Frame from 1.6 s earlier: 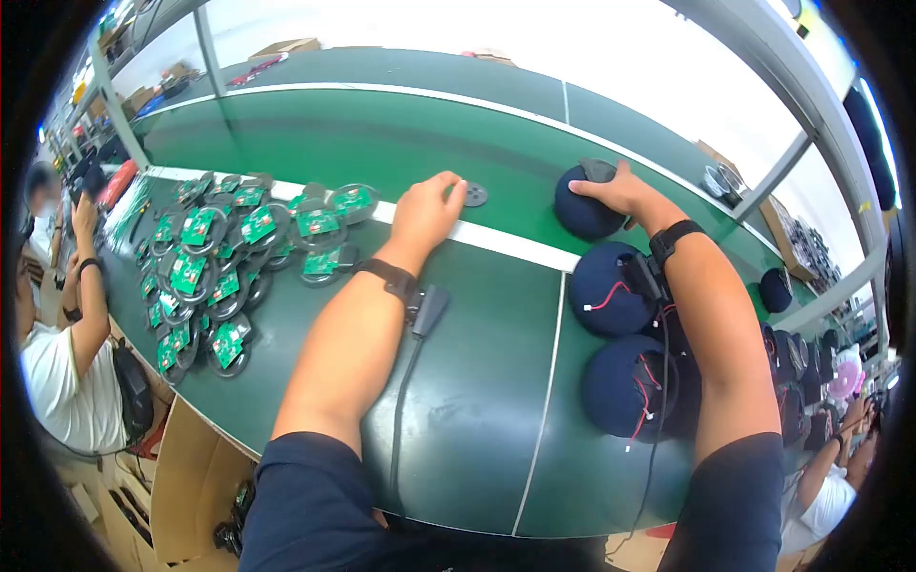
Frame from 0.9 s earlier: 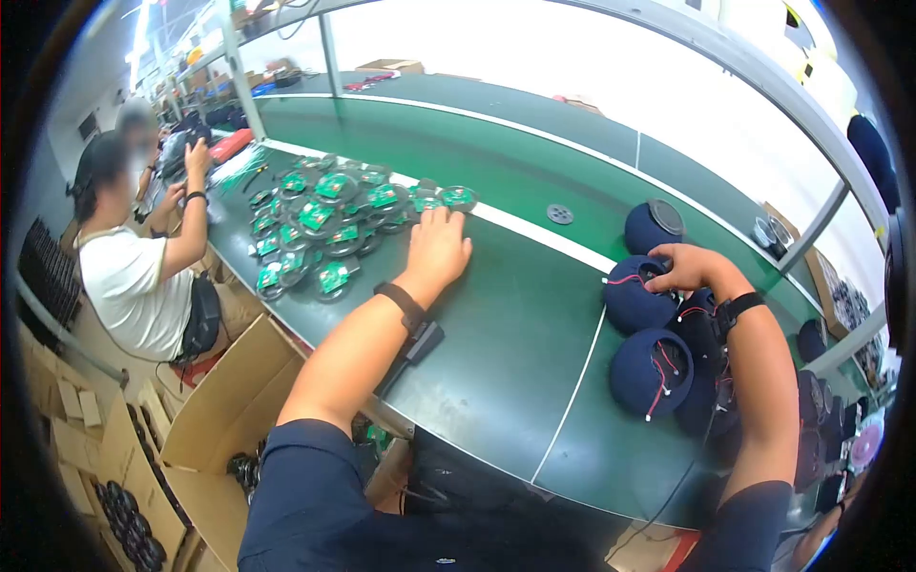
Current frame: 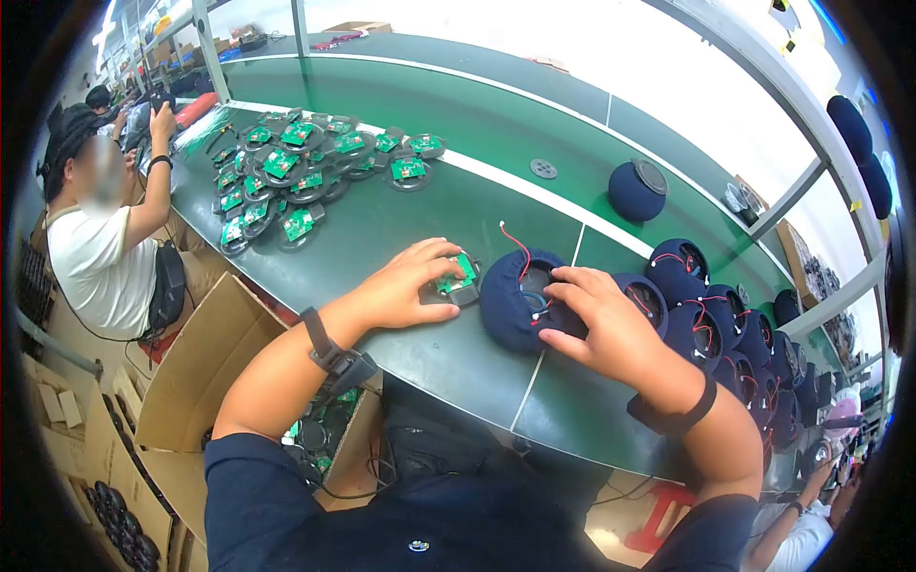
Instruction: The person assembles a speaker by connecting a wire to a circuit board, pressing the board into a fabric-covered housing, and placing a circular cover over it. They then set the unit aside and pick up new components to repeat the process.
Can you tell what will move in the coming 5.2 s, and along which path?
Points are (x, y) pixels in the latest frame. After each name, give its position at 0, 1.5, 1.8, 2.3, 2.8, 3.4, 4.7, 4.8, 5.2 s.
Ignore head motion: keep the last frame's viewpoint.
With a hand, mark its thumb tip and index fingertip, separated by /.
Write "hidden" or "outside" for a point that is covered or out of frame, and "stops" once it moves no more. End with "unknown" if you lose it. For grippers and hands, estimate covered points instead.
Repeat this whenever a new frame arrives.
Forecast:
navy fabric speaker housing with red wires: (527, 300) (498, 322) (503, 320) (498, 320) (497, 321) (502, 321) (527, 333) stops
round black cover with green circuit board: (457, 277) (454, 246) (454, 246) (454, 246) (454, 246) (454, 247) (527, 315) (532, 314) (536, 309)
left hand: (450, 312)/(459, 276) (489, 283)/(490, 264) (494, 305)/(501, 277) (365, 254)/(357, 214) (324, 245)/(312, 217) (454, 270)/(450, 214) (493, 333)/(470, 275) (497, 333)/(471, 275) (499, 328)/(471, 275)
right hand: (547, 339)/(550, 293) (484, 370)/(553, 258) (487, 365)/(541, 273) (505, 340)/(515, 324) (530, 311)/(529, 294) (540, 302)/(533, 294) (526, 333)/(526, 327) (531, 331)/(528, 327) (535, 329)/(531, 329)

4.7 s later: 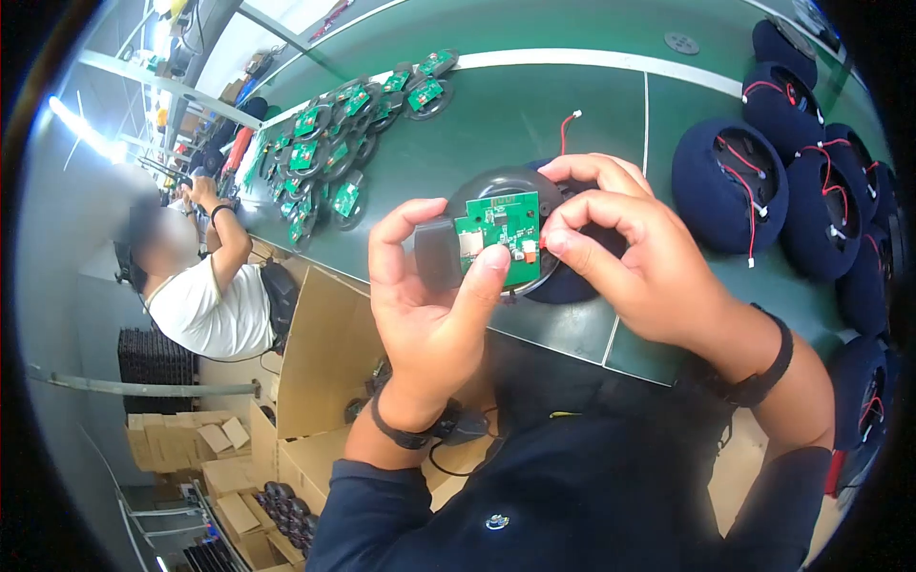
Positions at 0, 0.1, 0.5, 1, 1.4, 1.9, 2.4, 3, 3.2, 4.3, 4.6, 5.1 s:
navy fabric speaker housing with red wires: (570, 243) (577, 244) (579, 244) (593, 254) (586, 251) (578, 249) (564, 230) (560, 246) (558, 247) (571, 265) (571, 266) (558, 242)
round black cover with green circuit board: (501, 233) (511, 229) (521, 217) (544, 229) (533, 216) (538, 217) (486, 241) (485, 225) (477, 222) (514, 225) (519, 225) (495, 213)
left hand: (501, 260)/(437, 197) (506, 259)/(440, 196) (508, 250)/(439, 196) (525, 248)/(456, 197) (516, 235)/(448, 187) (528, 241)/(455, 187) (474, 262)/(417, 216) (486, 241)/(428, 188) (486, 236)/(427, 181) (507, 242)/(440, 181) (512, 244)/(442, 185) (491, 228)/(425, 174)
right hand: (558, 245)/(562, 235) (564, 241)/(564, 236) (569, 237)/(568, 238) (578, 248)/(583, 245) (572, 237)/(568, 231) (572, 242)/(577, 239) (579, 183)/(586, 178) (598, 159)/(577, 148) (595, 174)/(573, 165) (562, 239)/(560, 231) (557, 242)/(562, 229) (587, 177)/(574, 185)

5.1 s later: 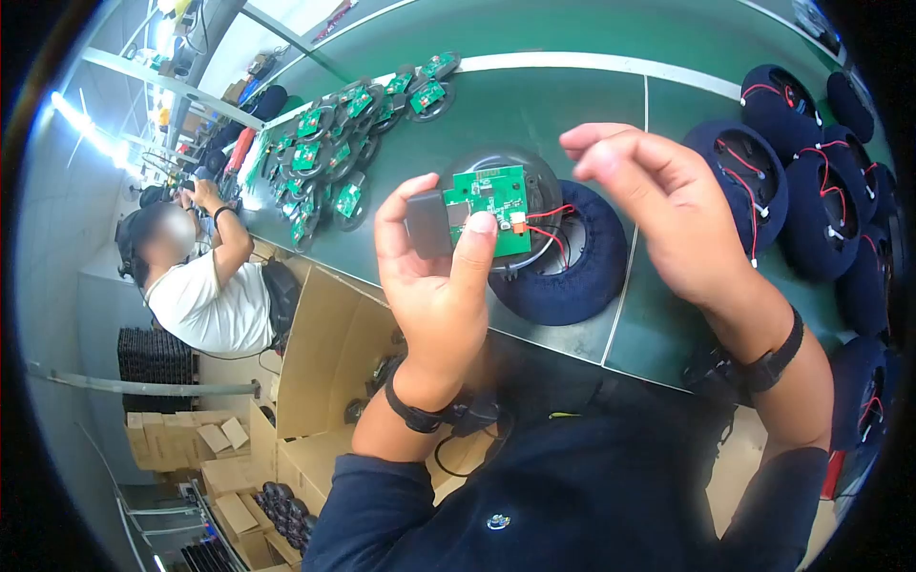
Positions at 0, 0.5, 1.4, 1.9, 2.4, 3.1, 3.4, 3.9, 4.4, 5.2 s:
navy fabric speaker housing with red wires: (561, 253) (561, 253) (561, 253) (564, 247) (542, 239) (558, 232) (555, 231) (558, 230) (558, 229) (570, 206)
round black cover with green circuit board: (494, 209) (502, 187) (470, 209) (543, 228) (515, 235) (514, 243) (513, 242) (523, 235) (533, 236) (558, 183)
small grey round pad: hidden hidden hidden (549, 234) (522, 233) (532, 235) (534, 231) (541, 225) (542, 227) (534, 18)
left hand: (491, 225)/(427, 173) (479, 189)/(430, 156) (447, 209)/(400, 182) (496, 265)/(514, 252) (522, 224)/(508, 187) (536, 194)/(523, 186) (534, 196)/(526, 181) (540, 192)/(534, 179) (535, 185)/(541, 160) (519, 18)/(518, 15)
right hand: (584, 176)/(572, 183) (715, 129)/(710, 256) (699, 82)/(659, 56) (561, 315)/(538, 190) (547, 290)/(536, 126) (542, 286)/(557, 117) (544, 284)/(557, 116) (540, 288)/(569, 103) (537, 288)/(574, 101) (564, 262)/(572, 154)

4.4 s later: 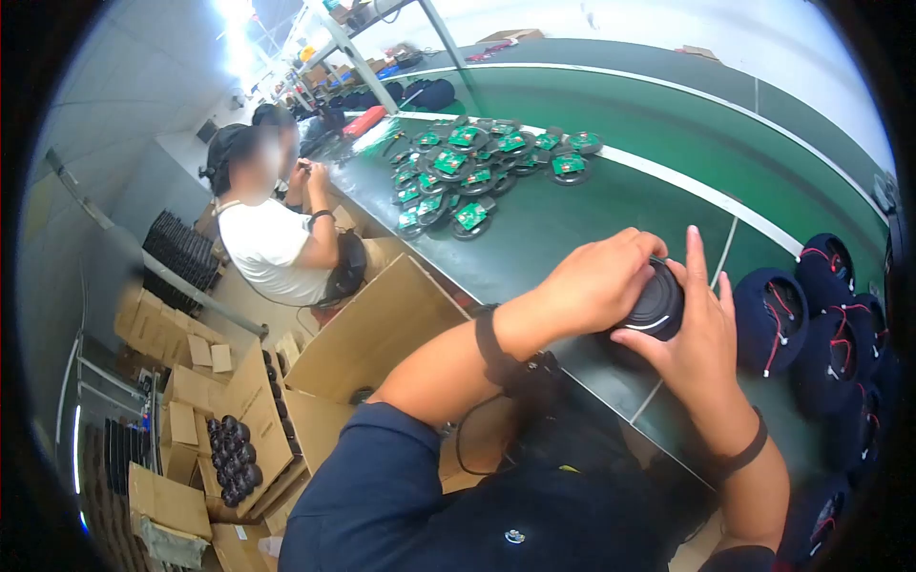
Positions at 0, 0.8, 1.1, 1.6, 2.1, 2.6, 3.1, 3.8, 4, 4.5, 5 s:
navy fabric speaker housing with red wires: (651, 305) (663, 293) (654, 273) (751, 175) (771, 176) stops
round black cover with green circuit board: (647, 299) (668, 273) (653, 252) (742, 143) (764, 146) stops
small grey round pad: (648, 297) (675, 140) (663, 143) (681, 150) stops
navy fabric speaker housing with red wires: (771, 320) (771, 320) (771, 320) (771, 320) (771, 320) (739, 330) (711, 329) (671, 322) (652, 312) (660, 310) (660, 310)
round black cover with green circuit board: (471, 217) (471, 217) (471, 217) (471, 217) (471, 217) (471, 217) (501, 234) (556, 266) stops
left hand: (646, 270)/(656, 255) (661, 134)/(662, 130) (655, 150)/(649, 148) (655, 127)/(649, 148) (652, 128)/(642, 144) (673, 224)/(661, 239) (503, 229)/(491, 210) (557, 295)/(560, 263) (556, 276)/(549, 236) stops
right hand: (618, 342)/(696, 226) (644, 330)/(675, 259) (637, 329)/(665, 242) (732, 181)/(768, 146) (779, 214)/(787, 212) (770, 320)/(786, 306) (763, 319)/(768, 316) (685, 340)/(691, 331) (685, 310)/(688, 308) (767, 331)/(715, 355) (692, 305)/(705, 323)

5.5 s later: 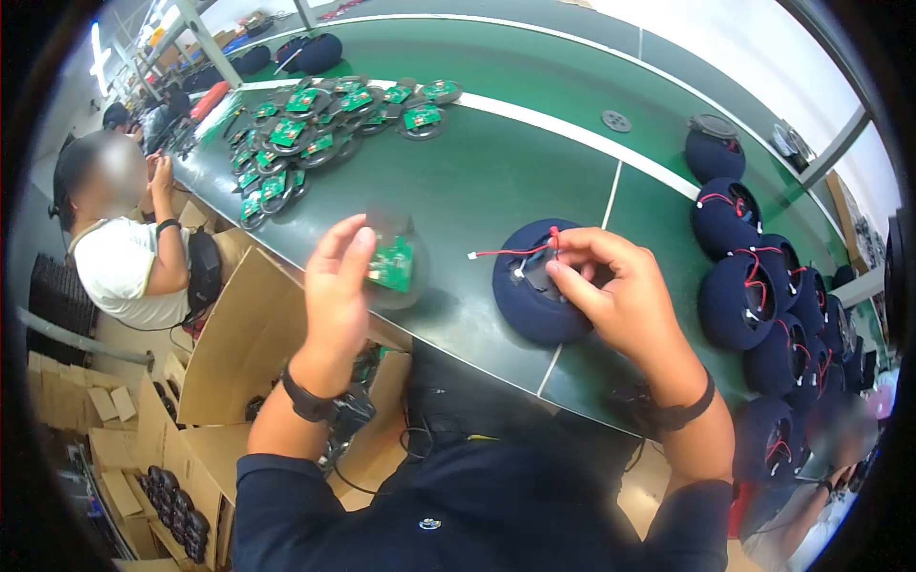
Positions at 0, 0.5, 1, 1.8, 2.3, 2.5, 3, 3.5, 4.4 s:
navy fabric speaker housing with red wires: (550, 280) (575, 279) (581, 290) (583, 294) (578, 287) (578, 287) (583, 288) (582, 285) (544, 291)
round black cover with green circuit board: (391, 263) (495, 253) (521, 262) (525, 264) (526, 265) (534, 271) (551, 263) (541, 253) (529, 332)
left hand: (368, 234)/(368, 214) (471, 258)/(416, 190) (503, 272)/(458, 202) (512, 279)/(462, 209) (514, 284)/(463, 216) (521, 290)/(473, 220) (538, 284)/(483, 213) (531, 268)/(487, 201) (521, 360)/(507, 323)
right hand: (558, 269)/(555, 247) (564, 285)/(560, 271) (563, 295)/(568, 282) (562, 292)/(569, 285) (561, 293)/(565, 283) (569, 300)/(566, 292) (571, 288)/(572, 283) (602, 243)/(591, 248) (517, 286)/(518, 258)

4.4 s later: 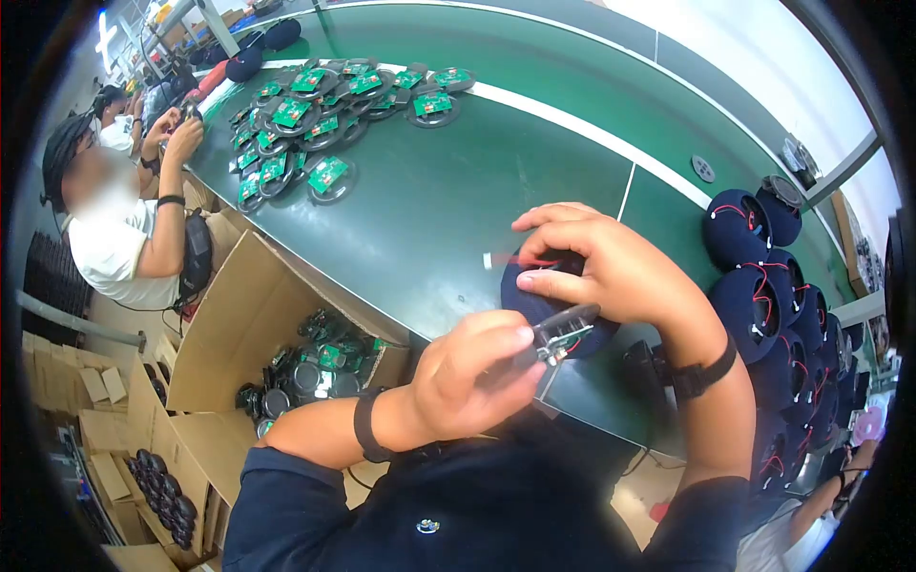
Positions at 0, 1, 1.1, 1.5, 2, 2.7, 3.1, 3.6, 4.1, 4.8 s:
navy fabric speaker housing with red wires: (558, 296) (580, 299) (579, 298) (580, 298) (585, 302) (588, 297) (586, 295) (587, 295) stops
round black cover with green circuit board: (544, 340) (518, 269) (518, 270) (519, 272) (521, 268) (529, 264) (531, 265) (534, 272) (535, 272) (547, 266)
left hand: (531, 366)/(523, 330) (509, 285)/(463, 222) (506, 282)/(460, 221) (510, 286)/(463, 223) (514, 280)/(473, 218) (520, 277)/(479, 216) (521, 278)/(481, 217) (524, 286)/(485, 223) (528, 282)/(489, 214) (537, 273)/(496, 199)
right hand: (530, 289)/(531, 259) (576, 289)/(578, 286) (573, 287)/(577, 286) (575, 296)/(583, 291) (581, 298)/(592, 284) (579, 289)/(589, 273) (580, 291)/(589, 280) (580, 299)/(584, 286) (585, 304)/(592, 298) (578, 294)/(582, 286)

